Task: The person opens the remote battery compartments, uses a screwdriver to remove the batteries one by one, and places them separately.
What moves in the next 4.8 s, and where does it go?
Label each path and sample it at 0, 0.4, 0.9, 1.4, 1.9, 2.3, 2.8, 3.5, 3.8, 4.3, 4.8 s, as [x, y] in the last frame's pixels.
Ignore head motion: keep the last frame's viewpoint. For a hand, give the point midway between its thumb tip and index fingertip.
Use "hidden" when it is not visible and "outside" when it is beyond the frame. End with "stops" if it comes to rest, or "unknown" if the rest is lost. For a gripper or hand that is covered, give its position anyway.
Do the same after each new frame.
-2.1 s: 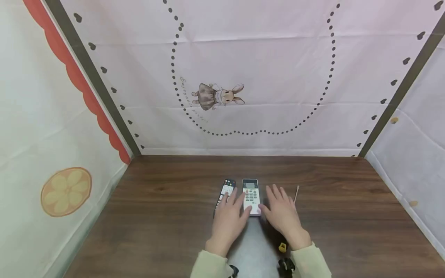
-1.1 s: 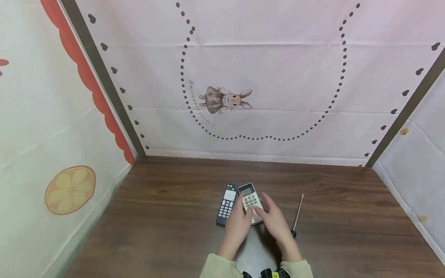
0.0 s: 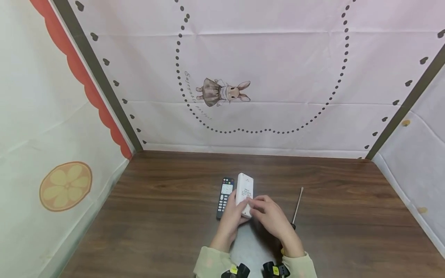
white remote control: [244, 195] [245, 196] [249, 198] [252, 201] [249, 201] [249, 200] [245, 198] [242, 197] [239, 195] stops
white battery cover: [244, 210] [244, 212] [246, 214] [246, 217] [246, 217] [247, 216] [253, 209] [267, 207] [269, 209] [269, 212] [270, 212]
left hand: [233, 193] [234, 193] [239, 194] [243, 197] [241, 196] [239, 194] [233, 194] [231, 195] [228, 195] [224, 187] [224, 187]
right hand: [239, 203] [240, 204] [241, 204] [243, 208] [241, 209] [239, 207] [246, 205] [260, 204] [262, 205] stops

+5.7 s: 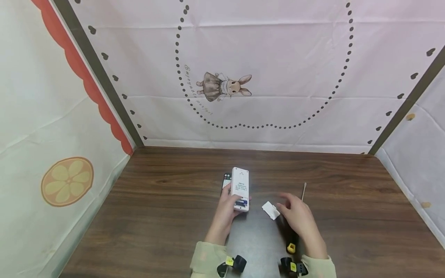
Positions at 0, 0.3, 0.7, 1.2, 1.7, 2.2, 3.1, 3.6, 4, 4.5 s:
white remote control: [241, 189] [240, 189] [239, 189] [239, 190] [238, 190] [239, 190] [238, 189] [231, 184] [222, 180] [216, 179]
screwdriver with black and yellow handle: [298, 216] [298, 216] [298, 216] [292, 217] [292, 215] [297, 210] [292, 204] [282, 208] [276, 210] [276, 212]
blue battery: [241, 202] [242, 202] [241, 201] [242, 201] [242, 202] [241, 201] [241, 201] [235, 196] [227, 193] [221, 192]
left hand: [228, 188] [227, 191] [227, 190] [227, 190] [226, 190] [227, 190] [227, 189] [219, 181] [209, 177] [206, 177]
right hand: [268, 199] [277, 201] [279, 208] [277, 215] [284, 213] [288, 209] [281, 206] [270, 210] [265, 211] [262, 211]

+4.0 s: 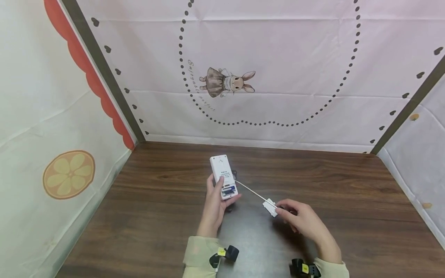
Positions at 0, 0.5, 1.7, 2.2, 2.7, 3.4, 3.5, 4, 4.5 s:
white remote control: [224, 177] [218, 176] [215, 174] [217, 175] [215, 176] stops
blue battery: [229, 189] [223, 188] [221, 187] stops
left hand: [211, 174] [207, 174] [204, 171] [204, 171] [202, 172] stops

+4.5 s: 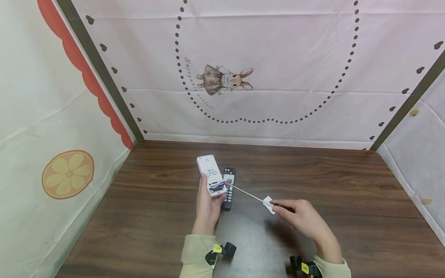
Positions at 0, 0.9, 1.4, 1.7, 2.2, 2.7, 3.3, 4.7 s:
white remote control: [212, 175] [212, 176] [210, 175] [209, 175] [209, 174] [206, 175] [207, 176] [195, 181]
screwdriver with black and yellow handle: [274, 205] [275, 204] [276, 204] [272, 209] [268, 210] [267, 206] [266, 210] [241, 222]
left hand: [198, 172] [201, 172] [199, 172] [199, 172] [204, 173] [204, 175] [199, 172] [189, 177]
right hand: [262, 205] [263, 202] [263, 203] [260, 209] [255, 210] [255, 206] [253, 209] [231, 223]

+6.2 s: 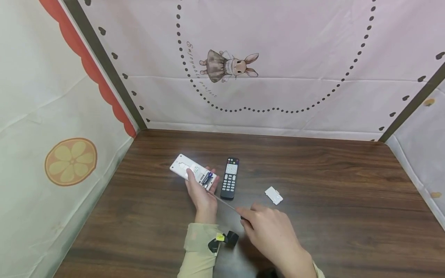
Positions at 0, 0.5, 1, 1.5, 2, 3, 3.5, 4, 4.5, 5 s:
white remote control: [194, 172] [187, 175] [190, 176] [196, 172] [207, 165] [204, 168] stops
screwdriver with black and yellow handle: [242, 215] [231, 222] [235, 219] [243, 214] [258, 207] [253, 206] stops
blue battery: [207, 178] [203, 179] [204, 180] [210, 176] [220, 169] [217, 170] stops
left hand: [182, 167] [177, 171] [177, 171] [186, 169] [203, 169] [199, 169] stops
right hand: [231, 214] [225, 224] [225, 221] [231, 214] [245, 208] [241, 207] stops

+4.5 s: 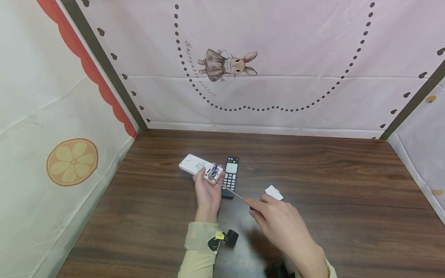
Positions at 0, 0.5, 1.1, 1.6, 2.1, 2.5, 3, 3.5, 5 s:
white remote control: [202, 168] [202, 169] [205, 169] [219, 168] [243, 172] [249, 171] [249, 168] [258, 166] [264, 165]
screwdriver with black and yellow handle: [251, 204] [252, 203] [255, 200] [286, 186] [300, 183] [301, 184] [298, 187] [299, 190] [299, 192]
blue battery: [213, 170] [214, 170] [217, 171] [230, 175] [253, 181] [259, 180] hidden hidden [272, 185]
left hand: [194, 166] [196, 167] [198, 166] [213, 167] [235, 170] [242, 171] [239, 169] [246, 168] [253, 165]
right hand: [239, 205] [239, 204] [243, 200] [274, 186] [289, 183] [291, 183] [289, 187] [289, 190] [290, 193]

